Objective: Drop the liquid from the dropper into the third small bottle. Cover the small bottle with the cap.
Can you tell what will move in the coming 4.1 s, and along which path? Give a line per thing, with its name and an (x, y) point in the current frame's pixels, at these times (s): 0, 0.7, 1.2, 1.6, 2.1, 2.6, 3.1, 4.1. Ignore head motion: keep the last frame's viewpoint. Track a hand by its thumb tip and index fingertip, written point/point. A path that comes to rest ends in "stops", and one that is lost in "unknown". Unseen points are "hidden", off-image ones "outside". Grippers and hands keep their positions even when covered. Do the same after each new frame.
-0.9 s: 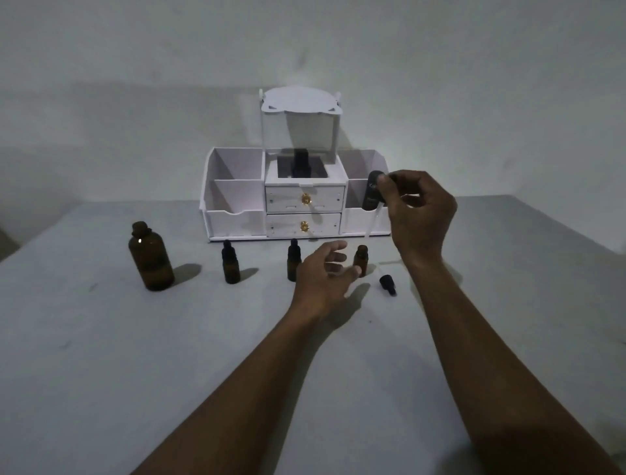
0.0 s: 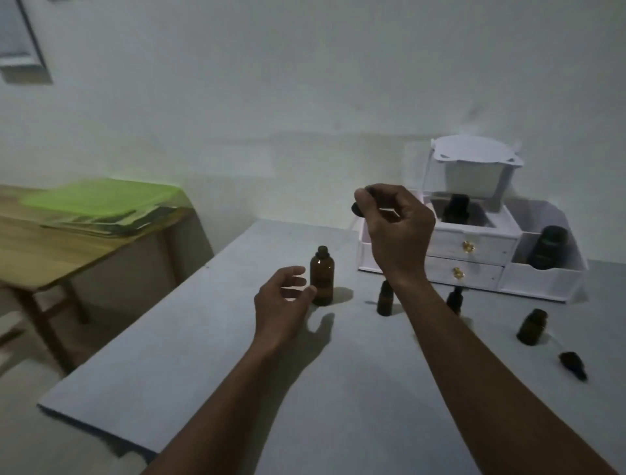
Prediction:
large black dropper cap with glass pipette: (359, 209) (332, 217) (326, 245) stops
small black dropper cap: (572, 364) (572, 364) (572, 364) (572, 364) (572, 364) (591, 346) (589, 294) (544, 307)
left hand: (313, 287)/(305, 268) (333, 284)/(315, 260) (331, 283)/(315, 261) (340, 276)/(325, 254) (516, 329)/(511, 307) (549, 325)/(523, 295) (555, 330)/(528, 303) (550, 334)/(544, 315)
right hand: (361, 191)/(365, 190) (334, 204)/(337, 196) (320, 238)/(322, 233) (369, 242)/(379, 226) (579, 326)/(592, 310) (574, 342)/(585, 326) (572, 295)/(586, 282) (537, 307)/(543, 291)

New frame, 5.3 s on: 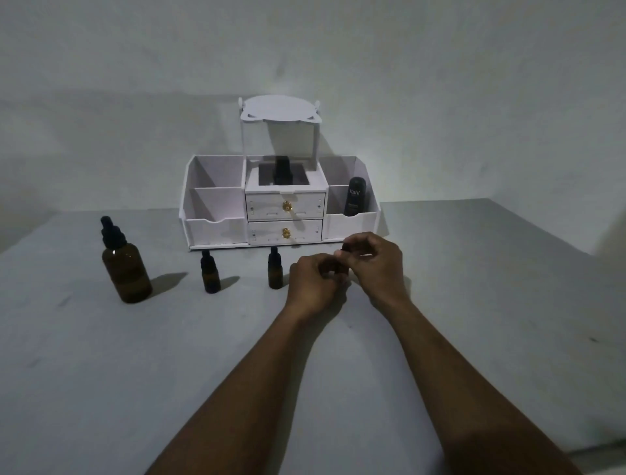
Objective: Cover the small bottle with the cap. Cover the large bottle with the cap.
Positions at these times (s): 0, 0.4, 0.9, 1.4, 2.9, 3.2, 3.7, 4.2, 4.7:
small black dropper cap: (342, 254) (342, 253) (343, 251) hidden (324, 256) stops
left hand: (349, 272)/(348, 258) (348, 268)/(344, 253) (350, 273)/(344, 253) (291, 294)/(280, 267) (138, 281)/(122, 253) stops
right hand: (337, 249)/(343, 243) (343, 252)/(343, 240) (340, 250)/(344, 236) (300, 227)/(306, 210) (116, 234)/(110, 212) (100, 234)/(110, 208) (113, 235)/(108, 208) (104, 238)/(104, 215) (99, 241)/(105, 216)

